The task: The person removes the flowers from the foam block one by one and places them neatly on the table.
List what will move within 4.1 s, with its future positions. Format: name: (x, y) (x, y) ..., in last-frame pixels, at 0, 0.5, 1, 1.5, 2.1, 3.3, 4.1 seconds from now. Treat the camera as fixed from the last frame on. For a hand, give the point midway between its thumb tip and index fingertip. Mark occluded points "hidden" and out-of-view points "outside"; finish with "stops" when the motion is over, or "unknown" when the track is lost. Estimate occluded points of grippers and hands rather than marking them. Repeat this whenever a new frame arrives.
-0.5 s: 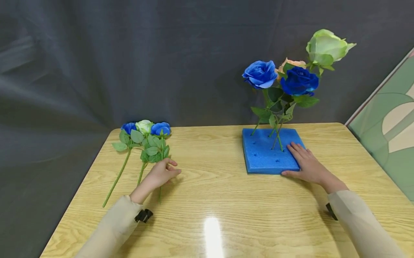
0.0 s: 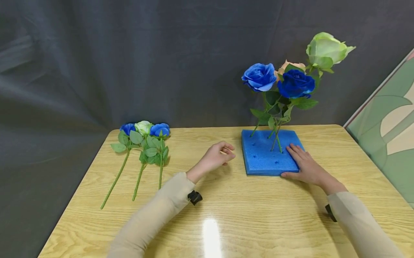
dark blue rose with thin brown stem: (287, 108) (287, 108) (286, 108) (289, 116) (256, 123) (212, 121) (197, 117)
left hand: (239, 152) (267, 145) (277, 141) (281, 143) (273, 143) (253, 140) (223, 155)

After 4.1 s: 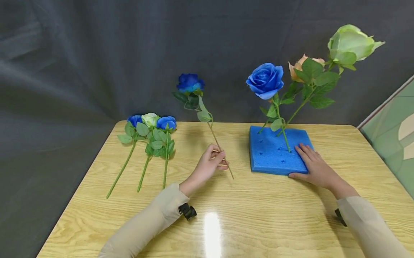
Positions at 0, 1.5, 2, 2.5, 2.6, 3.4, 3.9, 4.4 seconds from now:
dark blue rose with thin brown stem: (204, 113) (181, 133) (181, 141) stops
left hand: (229, 153) (185, 166) (185, 171) (185, 171) (184, 171) (216, 152) (251, 143) (276, 137)

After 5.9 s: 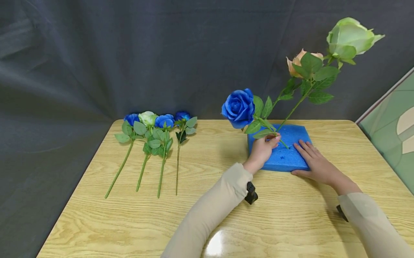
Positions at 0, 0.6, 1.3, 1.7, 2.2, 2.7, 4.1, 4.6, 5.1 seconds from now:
large blue rose with green stem: (258, 120) (240, 107) (224, 106) (224, 115) (228, 127) (221, 132) (198, 140) (200, 145) (200, 145)
left hand: (285, 135) (275, 120) (255, 129) (247, 139) (240, 149) (230, 153) (204, 160) (205, 162) (210, 157)

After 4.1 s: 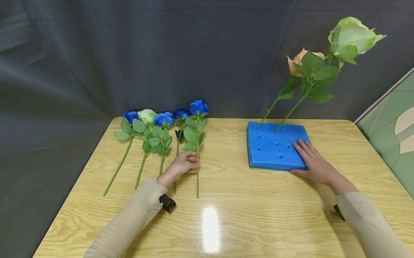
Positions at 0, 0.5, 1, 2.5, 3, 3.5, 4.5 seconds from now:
peach rose: (286, 86) (286, 86) (286, 86) (286, 86) (286, 86) (276, 94) (253, 99)
left hand: (204, 159) (204, 161) (210, 156) (253, 135) (259, 133) (262, 133) (258, 131)
right hand: (297, 157) (296, 156) (296, 157) (301, 150) (291, 150) unknown

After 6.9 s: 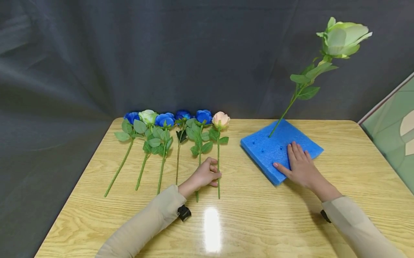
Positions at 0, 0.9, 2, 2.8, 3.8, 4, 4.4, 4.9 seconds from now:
large pale green rose: (303, 85) (303, 85) (303, 85) (303, 85) (277, 98) (264, 95) (244, 93) (220, 97)
blue foam block: (281, 151) (281, 151) (273, 152) stops
left hand: (225, 167) (224, 161) (245, 145) (262, 138) (270, 142) (268, 142) (265, 140) (259, 135)
right hand: (286, 153) (279, 159) (286, 166) stops

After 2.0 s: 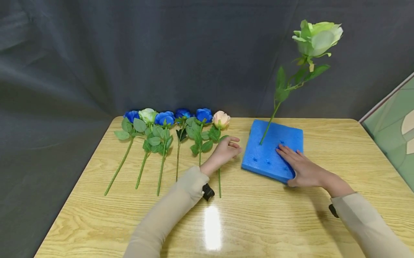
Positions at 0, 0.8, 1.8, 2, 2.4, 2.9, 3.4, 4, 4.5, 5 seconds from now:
large pale green rose: (289, 87) (289, 87) (278, 96) (265, 93) (244, 91) (221, 94) (225, 92) (221, 102) (223, 116) (226, 130)
left hand: (246, 144) (263, 137) (270, 141) (269, 141) (266, 139) (260, 134) (257, 133) (251, 139) (249, 152) (247, 157)

